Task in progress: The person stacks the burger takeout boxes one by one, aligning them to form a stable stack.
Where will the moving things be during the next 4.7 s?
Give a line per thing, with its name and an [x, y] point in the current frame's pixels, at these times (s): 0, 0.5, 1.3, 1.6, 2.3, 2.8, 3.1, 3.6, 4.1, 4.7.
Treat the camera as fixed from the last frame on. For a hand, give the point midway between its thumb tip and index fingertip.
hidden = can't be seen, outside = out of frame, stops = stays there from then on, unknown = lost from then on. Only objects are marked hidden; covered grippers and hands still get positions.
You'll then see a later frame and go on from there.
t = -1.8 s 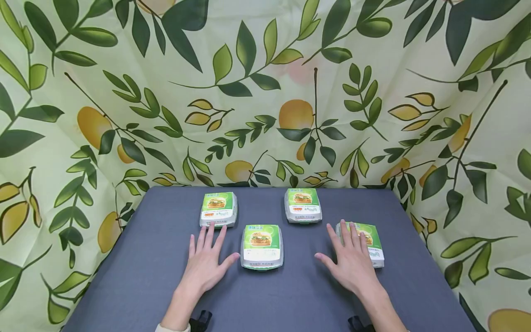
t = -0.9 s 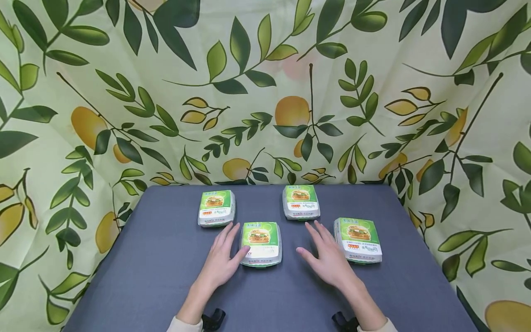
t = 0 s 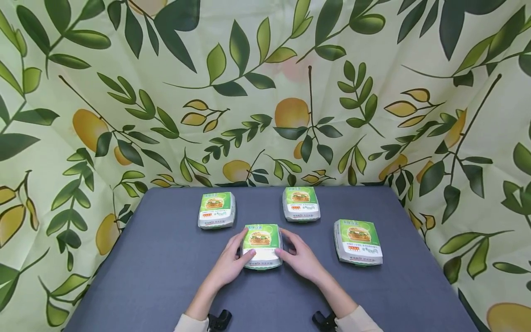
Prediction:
green and white burger box: [261, 246] [263, 247] [275, 253] [280, 257] [277, 257] [274, 257] stops
left hand: [253, 241] [255, 243] [271, 250] [275, 253] [276, 256] stops
right hand: [280, 241] [276, 245] [291, 250] [297, 254] [294, 254] [306, 257] [317, 252] [352, 247] [368, 244] [370, 245]

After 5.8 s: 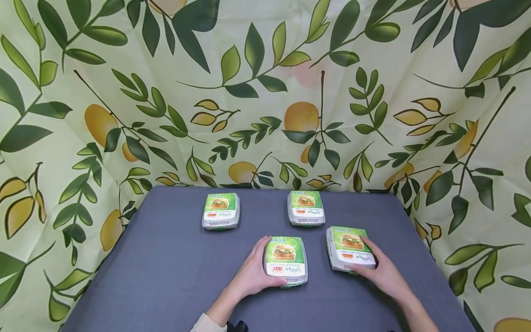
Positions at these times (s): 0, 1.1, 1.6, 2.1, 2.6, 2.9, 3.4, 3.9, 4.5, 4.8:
green and white burger box: [351, 249] [330, 246] [315, 246] [305, 248] [299, 250] [297, 251] [290, 250] stops
left hand: [281, 261] [282, 260] [282, 260] [282, 261] [282, 261] [279, 256] [280, 251] [278, 246] stops
right hand: [360, 252] [341, 248] [324, 249] [313, 253] [308, 253] [307, 253] [305, 253] [303, 252] [305, 253] [310, 253]

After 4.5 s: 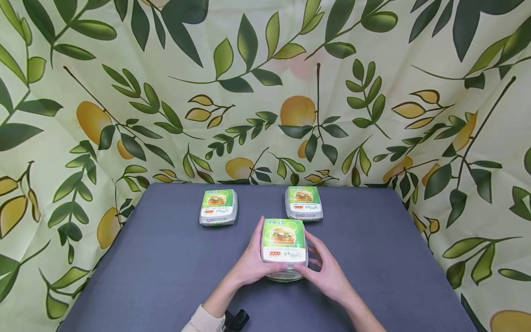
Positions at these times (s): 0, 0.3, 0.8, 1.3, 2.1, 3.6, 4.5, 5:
green and white burger box: [285, 243] [285, 245] [284, 256] stops
green and white burger box: [304, 203] [304, 203] [304, 203] [304, 203] [303, 204] [307, 203] [315, 196] [312, 201]
right hand: [302, 250] [307, 249] [322, 227] [325, 207] [320, 198] [320, 204] [329, 198] [327, 205]

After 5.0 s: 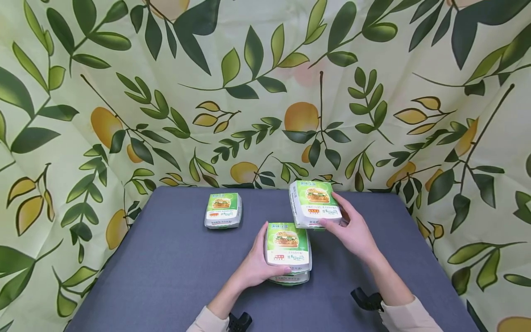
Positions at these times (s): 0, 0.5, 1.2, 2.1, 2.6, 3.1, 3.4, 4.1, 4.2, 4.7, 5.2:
green and white burger box: [315, 204] [306, 216] [298, 226] [291, 231] stops
left hand: [280, 245] [281, 245] [280, 244] [278, 230] [278, 231] [279, 230] [279, 229] [277, 228] [277, 229] [264, 228] [251, 222]
right hand: [330, 207] [321, 220] [312, 229] [311, 234] stops

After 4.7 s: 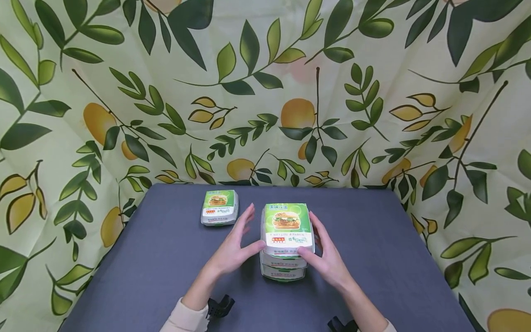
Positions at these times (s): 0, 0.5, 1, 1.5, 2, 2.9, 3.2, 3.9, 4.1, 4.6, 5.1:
green and white burger box: [220, 207] [220, 207] [220, 207] [220, 207] [222, 207] [225, 205] [227, 204] [230, 198] [231, 196] [234, 193] [239, 190]
left hand: [261, 225] [247, 219] [225, 203] [216, 203] [217, 206] [219, 205] [221, 203] [224, 198] [225, 197] [227, 194] [231, 191]

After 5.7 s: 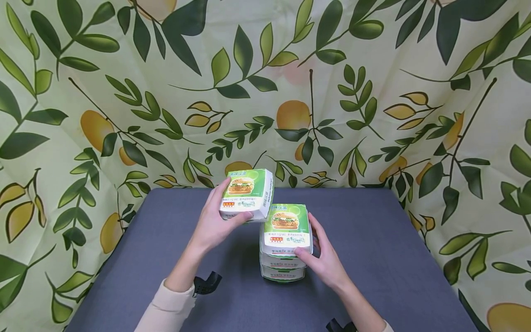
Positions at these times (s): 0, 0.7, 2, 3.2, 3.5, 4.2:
green and white burger box: [247, 195] [261, 201] [278, 203] [289, 206] stops
left hand: [241, 196] [257, 201] [275, 204] [275, 209] stops
right hand: [305, 233] [306, 233] [311, 227] [313, 214] stops

